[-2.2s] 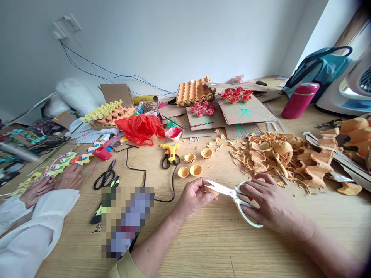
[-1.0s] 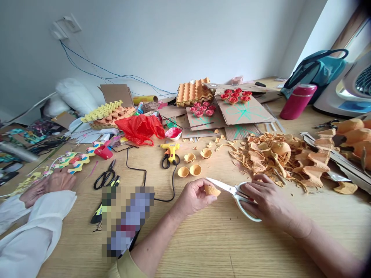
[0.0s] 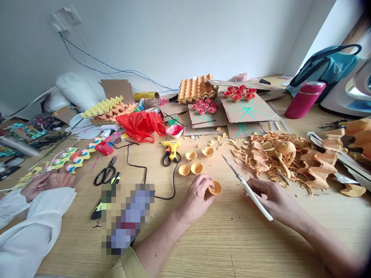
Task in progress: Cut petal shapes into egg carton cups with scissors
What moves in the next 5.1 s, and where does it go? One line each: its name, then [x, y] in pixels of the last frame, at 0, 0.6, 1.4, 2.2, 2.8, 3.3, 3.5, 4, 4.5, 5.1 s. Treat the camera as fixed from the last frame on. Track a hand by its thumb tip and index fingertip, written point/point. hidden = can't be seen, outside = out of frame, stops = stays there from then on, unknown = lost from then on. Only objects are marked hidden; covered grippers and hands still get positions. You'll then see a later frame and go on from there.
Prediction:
white-handled scissors: [242, 181] [243, 181] [239, 186] [235, 190] [237, 192] [237, 194] [237, 191] [242, 185] [248, 204] [232, 187]
orange egg carton cup: [215, 188] [215, 188] [215, 184] [219, 190] [220, 193] [218, 195] [217, 192] [201, 174] [199, 170] [203, 175]
left hand: [213, 196]/[215, 190] [215, 199]/[215, 178] [220, 195]/[215, 179] [223, 202]/[222, 184] [223, 205]/[225, 186] [220, 205]/[224, 190] [219, 204]/[222, 187] [205, 183]/[201, 166] [202, 178]/[198, 163] [205, 183]/[205, 168]
right hand: [242, 191]/[252, 202] [242, 192]/[254, 203] [242, 196]/[245, 203] [238, 203]/[245, 204] [240, 206]/[252, 207] [241, 206]/[254, 210] [242, 201]/[251, 206] [244, 194]/[256, 203] [254, 210]/[265, 216] [237, 193]/[247, 198]

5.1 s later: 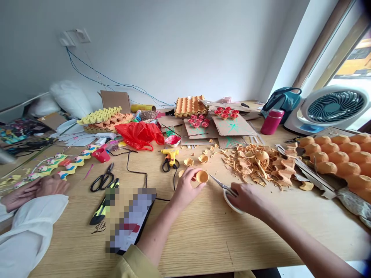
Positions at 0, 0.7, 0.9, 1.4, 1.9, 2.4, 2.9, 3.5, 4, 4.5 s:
white-handled scissors: [224, 188] [234, 175] [236, 175] [237, 171] [234, 177] [237, 179] [238, 184] [238, 198] [257, 188] [257, 194]
orange egg carton cup: [202, 177] [214, 182] [213, 176] stops
orange egg carton cup: [181, 174] [181, 174] [181, 174] [184, 174] [182, 178] [199, 189] stops
left hand: [204, 183]/[203, 171] [218, 188]/[213, 177] [217, 182]/[212, 170] [185, 175]/[184, 164] [184, 179]/[184, 168] [202, 195]/[198, 181] [201, 197]/[198, 181] [216, 187]/[216, 180] [239, 207]/[242, 212] [236, 214]/[240, 217]
right hand: [229, 192]/[237, 196] [235, 181]/[242, 187] [237, 181]/[244, 186] [239, 179]/[242, 182] [236, 185]/[237, 185] [236, 185]/[240, 189] [238, 192]/[240, 191] [242, 204]/[242, 215] [263, 193]/[254, 200] [262, 199]/[254, 207]

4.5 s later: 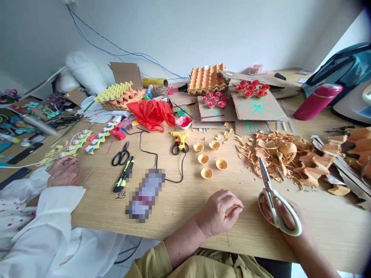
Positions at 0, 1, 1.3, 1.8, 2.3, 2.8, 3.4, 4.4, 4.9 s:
white-handled scissors: [269, 192] [255, 165] [255, 166] [255, 166] [255, 168] [253, 169] [248, 177] [242, 177] [253, 173]
orange egg carton cup: [221, 164] [221, 164] [221, 164] [221, 164] [222, 164] [224, 164] [224, 167] [229, 172] [237, 185]
orange egg carton cup: [207, 173] [206, 168] [205, 162] [207, 157] stops
left hand: [240, 208]/[244, 211] [207, 177]/[205, 166] [203, 176]/[202, 163] [197, 172]/[201, 173] [225, 172]/[222, 157] [227, 169]/[228, 154] [228, 175]/[226, 160] [231, 182]/[234, 167] [240, 195]/[240, 178]
right hand: [274, 199]/[263, 203] [251, 175]/[246, 174] [250, 175]/[246, 175] [255, 174]/[247, 175] [259, 174]/[246, 179] [255, 175]/[246, 182] [245, 184]/[248, 190] [244, 187]/[250, 187] [251, 181]/[256, 186]

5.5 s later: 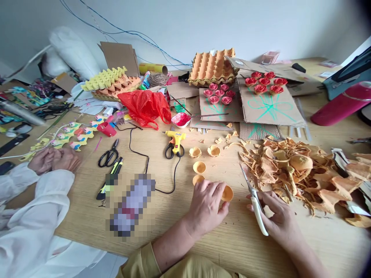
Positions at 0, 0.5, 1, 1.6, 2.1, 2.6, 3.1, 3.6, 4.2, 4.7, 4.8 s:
white-handled scissors: [253, 193] [255, 193] [258, 193] [258, 196] [258, 195] [259, 196] [258, 195] [258, 195] [254, 195] [247, 195] [245, 196]
orange egg carton cup: [198, 180] [198, 180] [198, 180] [200, 181] [202, 185] stops
orange egg carton cup: [199, 167] [199, 167] [199, 167] [199, 167] [199, 167] [199, 167] [199, 167] [199, 167] [197, 168] [213, 181] [214, 182]
left hand: [226, 203]/[228, 185] [205, 187]/[211, 173] [192, 179]/[196, 172] [201, 189]/[198, 177] [202, 196]/[204, 177] [203, 196]/[204, 178] [202, 194]/[203, 179] [194, 175]/[199, 164] [198, 175]/[200, 159] [217, 189]/[214, 173] [220, 191]/[216, 174]

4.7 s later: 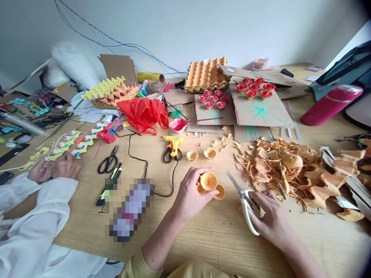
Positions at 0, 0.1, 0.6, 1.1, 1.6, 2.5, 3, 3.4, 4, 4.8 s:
white-handled scissors: [243, 195] [241, 196] [234, 197] [236, 199] [240, 198] [238, 196] [244, 192] stops
orange egg carton cup: [209, 181] [210, 182] [218, 189] [221, 194] [221, 192] [222, 192] [201, 180] [206, 175] [210, 176] [210, 176]
left hand: [214, 190]/[210, 174] [217, 191]/[212, 175] [229, 198]/[218, 183] [234, 201]/[219, 188] [229, 200]/[222, 184] [226, 202]/[223, 185] [202, 186]/[202, 172] [206, 181]/[208, 168] [201, 194]/[202, 175] [208, 200]/[208, 180]
right hand: [243, 205]/[245, 205] [242, 206]/[244, 205] [237, 211]/[240, 208] [238, 212]/[246, 215] [240, 210]/[248, 215] [240, 208]/[250, 214] [244, 204]/[252, 211] stops

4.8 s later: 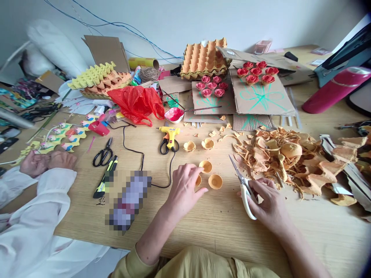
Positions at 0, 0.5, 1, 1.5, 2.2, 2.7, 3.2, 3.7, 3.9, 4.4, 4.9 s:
orange egg carton cup: [215, 181] [215, 181] [205, 168] [205, 167] [209, 165] [206, 169] [205, 168] [207, 169] [214, 176] [215, 186] [214, 189]
orange egg carton cup: [198, 181] hidden hidden hidden [201, 171] [206, 166] [205, 167] [207, 168] [215, 175] [216, 184] [215, 188]
orange egg carton cup: [206, 167] [206, 167] [206, 167] [206, 167] [206, 167] [207, 171] [207, 170] [209, 173] [218, 184] [217, 202] [219, 213]
left hand: [205, 190]/[205, 171] [216, 190]/[216, 174] [209, 178]/[203, 163] [208, 177]/[204, 161] [206, 181]/[202, 166] [210, 178]/[207, 163] [207, 174]/[208, 161] [210, 175]/[211, 163] [219, 183]/[216, 168] [215, 185]/[223, 177] [209, 186]/[224, 178]
right hand: [243, 192]/[250, 200] [242, 192]/[250, 200] [244, 192]/[253, 201] [242, 192]/[250, 200] [242, 192]/[251, 200] [243, 193]/[249, 198] [241, 192]/[250, 200] [241, 191]/[249, 200] [242, 190]/[251, 200] [241, 196]/[243, 201] [241, 203]/[240, 203]

